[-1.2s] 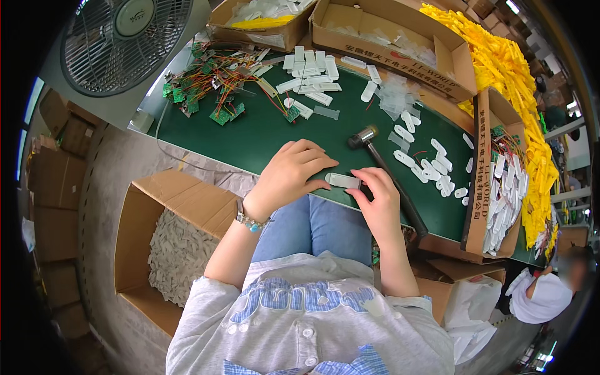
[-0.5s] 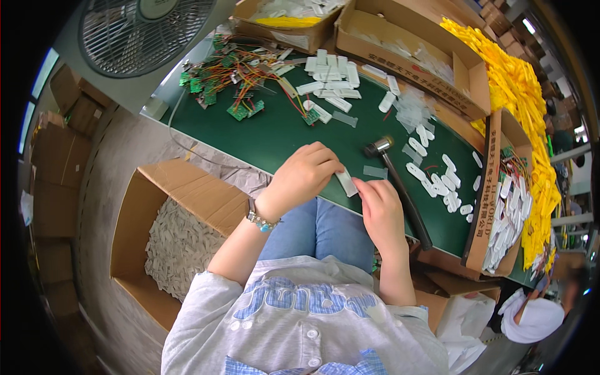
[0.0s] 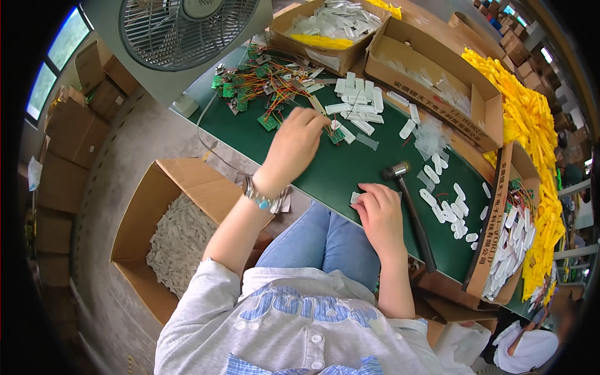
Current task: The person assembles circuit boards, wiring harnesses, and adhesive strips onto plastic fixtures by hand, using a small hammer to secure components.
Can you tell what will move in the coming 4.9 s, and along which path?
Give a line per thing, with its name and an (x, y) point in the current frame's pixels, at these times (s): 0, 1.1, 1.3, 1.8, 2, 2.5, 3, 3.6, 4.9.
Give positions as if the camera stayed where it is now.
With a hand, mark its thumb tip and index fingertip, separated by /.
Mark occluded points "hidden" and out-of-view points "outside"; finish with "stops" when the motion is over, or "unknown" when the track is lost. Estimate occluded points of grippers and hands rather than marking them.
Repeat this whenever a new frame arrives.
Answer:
green circuit board with wires and white strip: (336, 136) (325, 101) (325, 101) (325, 101) (320, 103) (305, 111) (317, 128) (337, 98) (355, 108)
brown-backed circuit board with wires and white strip: hidden (286, 104) (268, 118) (269, 122) (269, 122) (292, 117) (296, 94) (328, 81) (355, 109)
left hand: (319, 134)/(329, 126) (300, 107)/(285, 89) (295, 129)/(288, 103) (334, 138)/(337, 133) (339, 117)/(341, 113) (338, 51)/(338, 48) (297, 48)/(301, 46) (329, 63)/(329, 62) (308, 155)/(314, 136)
right hand: (354, 205)/(362, 201) (352, 205)/(360, 201) (353, 205)/(361, 201) (353, 205)/(361, 201) (353, 206)/(361, 201) (353, 205)/(361, 200) (356, 205)/(359, 199) (358, 204)/(361, 198) (352, 121)/(357, 103)

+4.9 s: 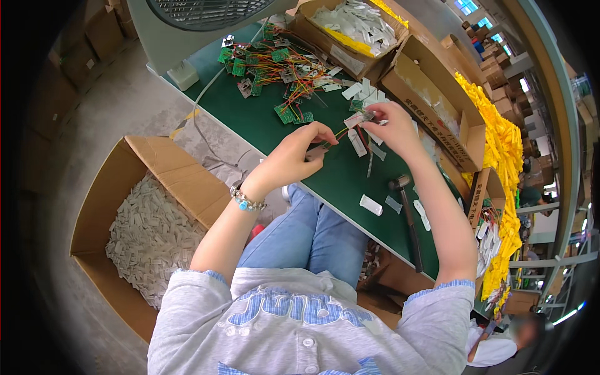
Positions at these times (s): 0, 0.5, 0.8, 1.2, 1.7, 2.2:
green circuit board with wires and white strip: (367, 115) (359, 124) (345, 128) (345, 128) (354, 148) (347, 154)
brown-backed circuit board with wires and white strip: (371, 117) (397, 120) (404, 127) (426, 134) (419, 134) (420, 128)
left hand: (321, 155)/(331, 138) (324, 159)/(339, 132) (325, 143)/(330, 126) (326, 143)/(327, 126) (351, 150)/(357, 145) (350, 160)/(353, 152)
right hand: (362, 127)/(368, 110) (396, 131)/(395, 111) (399, 136)/(399, 116) (419, 141)/(428, 118) (413, 141)/(423, 121) (419, 139)/(428, 121)

